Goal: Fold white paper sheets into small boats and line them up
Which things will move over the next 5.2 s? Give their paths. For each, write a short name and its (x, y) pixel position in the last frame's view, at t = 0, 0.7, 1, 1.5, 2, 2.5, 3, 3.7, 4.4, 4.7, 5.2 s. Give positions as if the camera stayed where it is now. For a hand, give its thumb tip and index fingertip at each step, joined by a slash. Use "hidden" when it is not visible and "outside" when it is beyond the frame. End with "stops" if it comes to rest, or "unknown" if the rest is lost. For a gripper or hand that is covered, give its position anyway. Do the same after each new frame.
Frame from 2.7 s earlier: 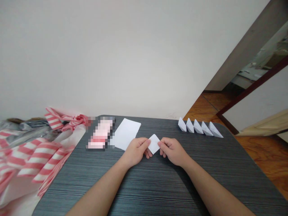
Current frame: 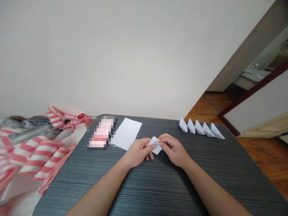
left hand: (156, 146)/(159, 149) (156, 145)/(159, 147) (155, 144)/(157, 148) (154, 143)/(156, 148) (156, 145)/(156, 151) (157, 147)/(155, 153) (155, 145)/(156, 150) stops
right hand: (161, 144)/(159, 146) (160, 143)/(160, 146) (159, 143)/(159, 139) (160, 143)/(161, 149) (160, 144)/(162, 151) (159, 144)/(161, 152) (161, 143)/(163, 152) (160, 143)/(163, 153) (159, 146)/(162, 154) (160, 144)/(163, 154) (162, 146)/(155, 143)

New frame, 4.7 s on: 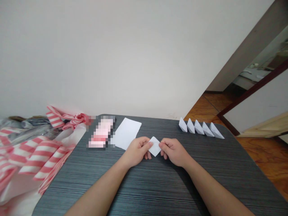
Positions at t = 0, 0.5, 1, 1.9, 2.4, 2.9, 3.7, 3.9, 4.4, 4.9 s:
folded white paper: (155, 146) (156, 151) (156, 152) (152, 146) (152, 146) (152, 143) stops
left hand: (154, 143)/(154, 149) (154, 144)/(154, 150) (153, 143)/(156, 150) (153, 141)/(153, 147) (153, 143)/(152, 149) (157, 151)/(157, 146) (154, 145)/(156, 151) (154, 145)/(155, 151) (156, 148)/(156, 153) (155, 146)/(155, 151)
right hand: (159, 144)/(163, 154) (161, 145)/(155, 143) (159, 144)/(155, 146) (160, 147)/(155, 146) (157, 151)/(154, 150) (159, 144)/(157, 148) (158, 145)/(158, 149) (158, 144)/(161, 153) stops

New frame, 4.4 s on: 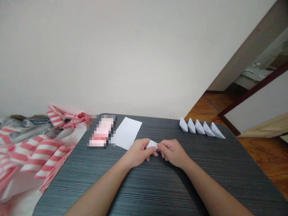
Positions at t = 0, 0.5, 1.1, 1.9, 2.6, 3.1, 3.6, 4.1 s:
folded white paper: (153, 144) (153, 142) (155, 141) (157, 140) (156, 149) (157, 147) (156, 148) (156, 145)
left hand: (157, 148)/(156, 152) (156, 145)/(156, 150) (153, 142)/(154, 146) (152, 141)/(152, 150) (155, 143)/(154, 148) (155, 143)/(154, 142) (159, 152)/(154, 150) (154, 142)/(151, 141)
right hand: (159, 145)/(161, 154) (159, 144)/(161, 152) (161, 142)/(162, 149) (162, 141)/(163, 147) (160, 143)/(163, 150) (158, 146)/(158, 146) (157, 149)/(157, 148) (160, 143)/(156, 140)

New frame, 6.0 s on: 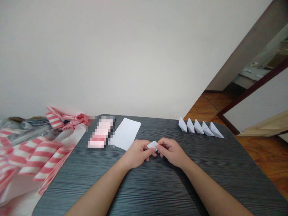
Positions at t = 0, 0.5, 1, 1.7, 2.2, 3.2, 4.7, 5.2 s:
folded white paper: (153, 145) (154, 145) (154, 148) (154, 145) (156, 146) (154, 151) (153, 138) (153, 138)
left hand: (156, 149)/(156, 155) (156, 149)/(156, 156) (157, 152)/(156, 160) (156, 149)/(156, 157) (154, 143)/(155, 151) (154, 145)/(153, 153) (146, 134)/(145, 136) (146, 136)/(146, 135)
right hand: (157, 146)/(158, 150) (157, 145)/(160, 151) (157, 147)/(156, 152) (158, 145)/(157, 149) (159, 143)/(162, 149) (156, 146)/(158, 150) (162, 140)/(160, 141) (163, 139)/(160, 142)

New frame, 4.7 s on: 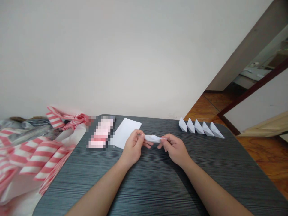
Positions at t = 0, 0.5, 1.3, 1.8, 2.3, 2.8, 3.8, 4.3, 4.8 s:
folded white paper: (153, 139) (153, 138) (153, 142) (156, 145) (157, 147) (157, 143) (155, 143) (156, 142) (158, 142)
left hand: (146, 134)/(145, 136) (147, 136)/(146, 135) (154, 145)/(154, 140) (154, 146)/(155, 149) (156, 148)/(157, 154) (155, 145)/(155, 152) (155, 149)/(154, 157) (155, 147)/(153, 156) (155, 145)/(155, 154)
right hand: (162, 140)/(160, 141) (163, 139)/(161, 142) (161, 142)/(160, 145) (160, 142)/(159, 145) (161, 141)/(159, 143) (158, 145)/(159, 151) (159, 144)/(161, 150) (159, 144)/(160, 150) (162, 141)/(162, 147)

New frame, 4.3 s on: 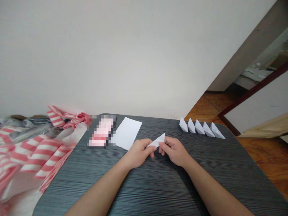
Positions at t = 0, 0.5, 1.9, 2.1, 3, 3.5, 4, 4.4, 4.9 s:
folded white paper: (157, 142) (159, 142) (157, 144) (156, 144) (156, 149) (156, 144) (156, 143) (156, 146) (154, 143)
left hand: (155, 147)/(154, 156) (155, 145)/(155, 154) (156, 147)/(155, 154) (156, 147)/(155, 155) (156, 148)/(155, 158) (155, 144)/(156, 150) (153, 143)/(155, 144) (153, 146)/(156, 149) (152, 143)/(153, 147)
right hand: (159, 144)/(160, 150) (162, 141)/(163, 147) (157, 147)/(157, 153) (159, 145)/(160, 152) (161, 142)/(161, 148) (158, 144)/(160, 149) (160, 142)/(160, 147) (160, 143)/(159, 147) (159, 145)/(156, 145)

